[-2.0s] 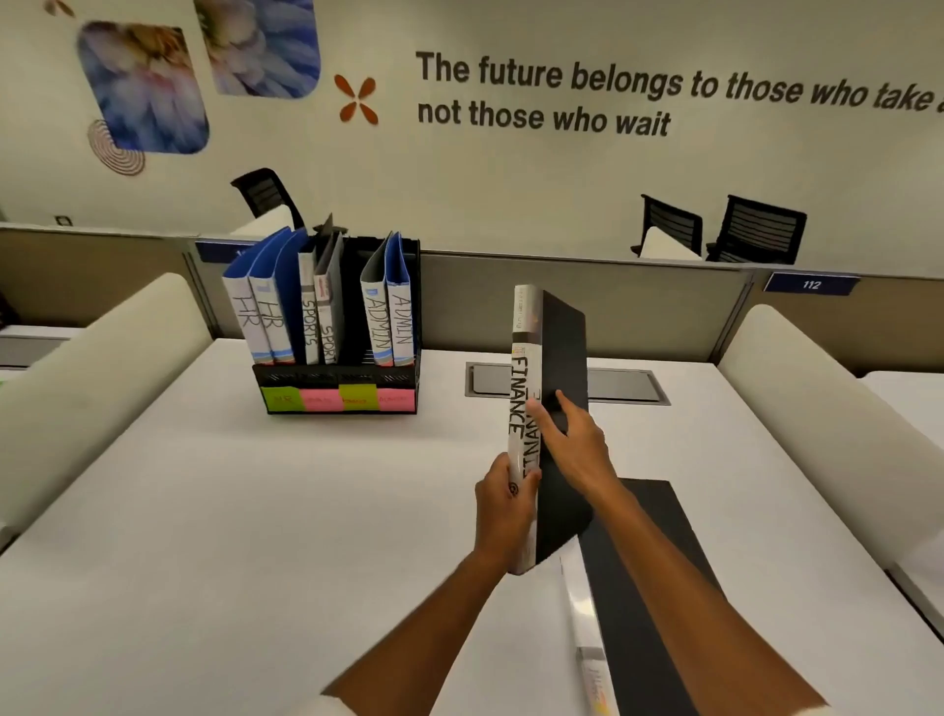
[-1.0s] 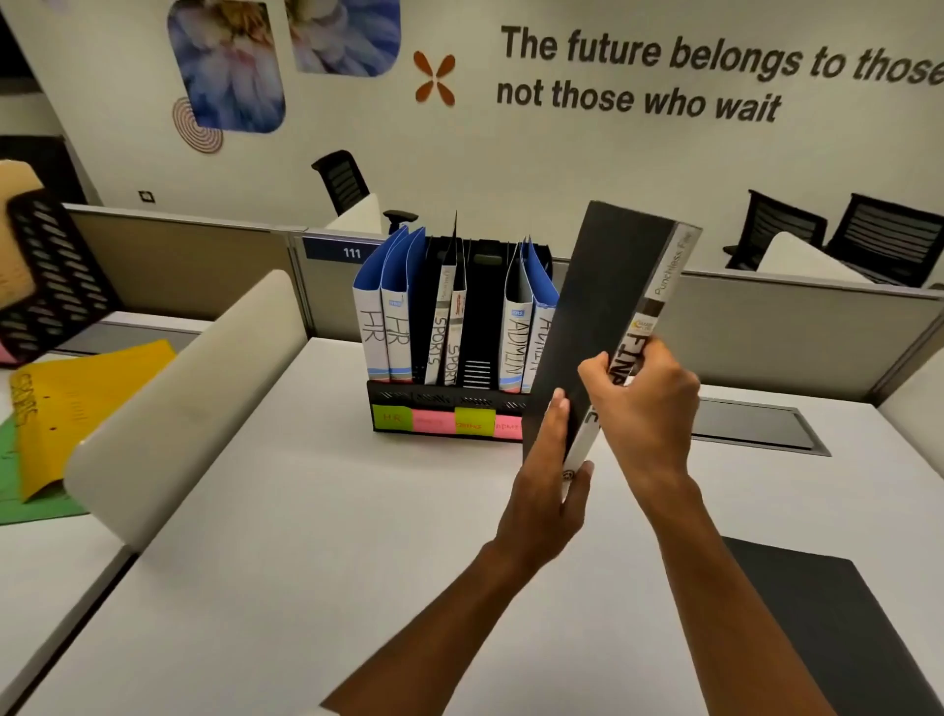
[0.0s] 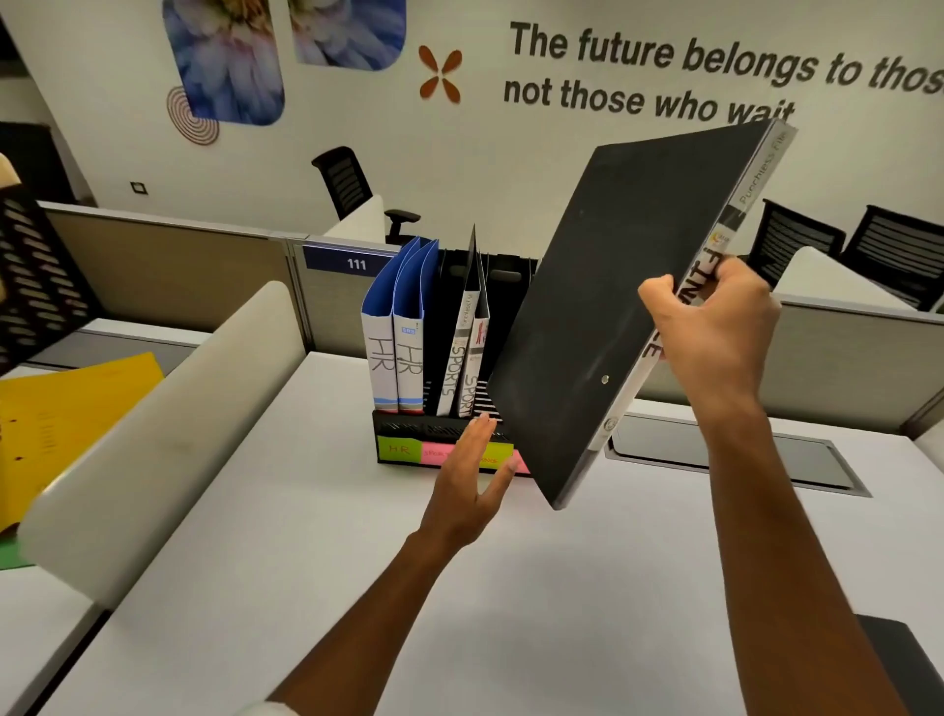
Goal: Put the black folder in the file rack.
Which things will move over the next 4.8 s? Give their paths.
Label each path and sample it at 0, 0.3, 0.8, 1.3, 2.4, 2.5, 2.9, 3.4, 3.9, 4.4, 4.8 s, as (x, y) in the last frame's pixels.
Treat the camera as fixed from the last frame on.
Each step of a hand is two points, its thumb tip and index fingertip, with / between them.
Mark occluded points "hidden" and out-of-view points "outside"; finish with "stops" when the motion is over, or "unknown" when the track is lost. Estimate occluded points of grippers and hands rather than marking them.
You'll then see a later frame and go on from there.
black folder labelled FINANCE: (634, 303) (575, 266) (519, 270) (519, 273) (635, 195) (614, 193) (535, 238) (508, 276) (510, 290) (489, 324) (504, 327)
left hand: (515, 457)/(493, 414) (497, 464)/(485, 418) (469, 455)/(466, 409) (463, 450)/(465, 408) (471, 437)/(458, 380) (472, 438)/(458, 380) (469, 439)/(456, 384) (464, 445)/(457, 388) (465, 448)/(457, 388) (464, 450)/(460, 392) (467, 458)/(462, 412)
right hand: (659, 269)/(675, 273) (584, 257)/(599, 254) (515, 301)/(532, 285) (512, 305)/(531, 290) (624, 251)/(656, 234) (610, 242)/(640, 228) (526, 273)/(544, 261) (493, 313)/(510, 299) (495, 325)/(512, 315) (474, 362)/(493, 343) (476, 396)/(508, 364)

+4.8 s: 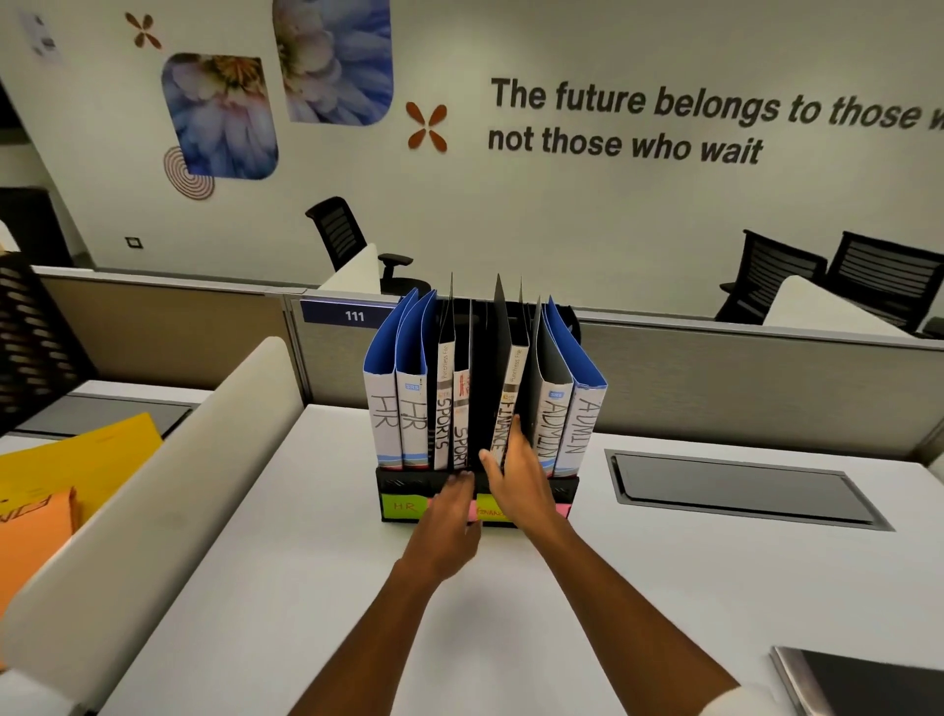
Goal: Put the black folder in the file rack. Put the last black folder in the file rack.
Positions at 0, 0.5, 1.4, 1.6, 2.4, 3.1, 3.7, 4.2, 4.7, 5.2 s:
black folder labelled FINANCE: (866, 685) (866, 685) (866, 685) (866, 685) (866, 685) outside (735, 538) (623, 474) (585, 448) (600, 419)
left hand: (477, 517)/(470, 467) (516, 570)/(490, 512) outside outside outside outside outside outside/(738, 670) (556, 569)/(539, 538) (524, 477)/(520, 444)
right hand: (483, 450)/(514, 414) (538, 546)/(558, 495) outside outside outside outside outside/(896, 665) (770, 648)/(788, 625) (640, 519)/(651, 505) (620, 475)/(636, 468)

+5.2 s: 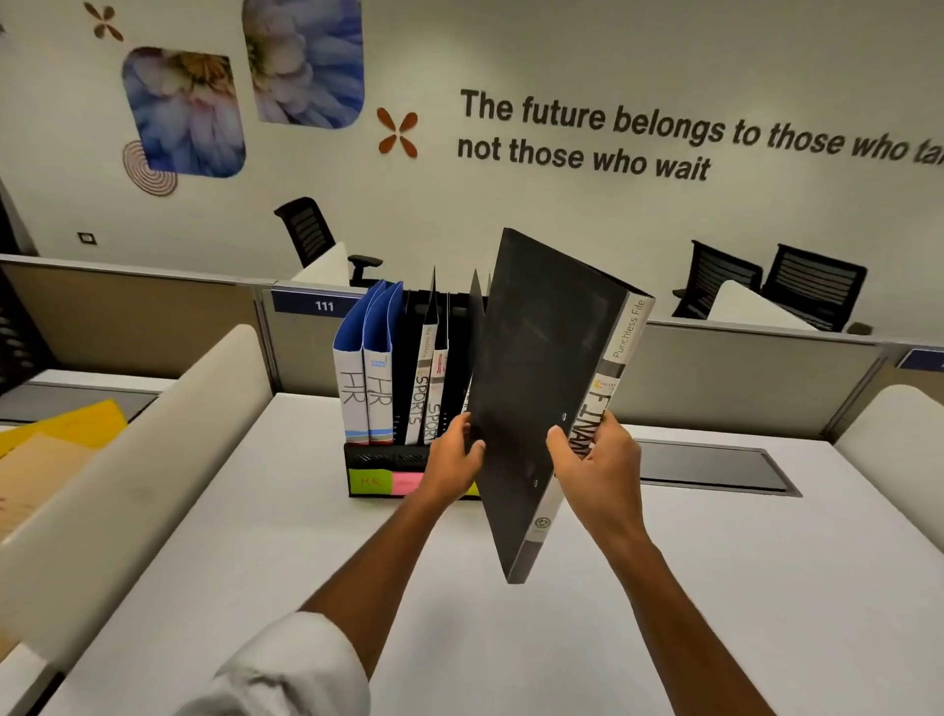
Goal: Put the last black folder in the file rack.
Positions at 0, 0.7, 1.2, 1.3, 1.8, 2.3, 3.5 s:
black folder labelled FINANCE: (475, 332) (451, 358) stops
black folder labelled FINANCE: (549, 396) (562, 356) (519, 289) (511, 290) (487, 324) (483, 350) (479, 360)
left hand: (479, 444)/(477, 415) (472, 430)/(458, 399) (463, 437)/(456, 404) (460, 442)/(453, 410) (422, 481)/(419, 439) (431, 492)/(415, 444) (459, 496)/(430, 444)
right hand: (551, 423)/(564, 417) (557, 392)/(570, 394) (507, 331)/(513, 329) (500, 337)/(506, 333) (468, 378)/(484, 359) (462, 406)/(483, 383) (473, 370)/(483, 370)

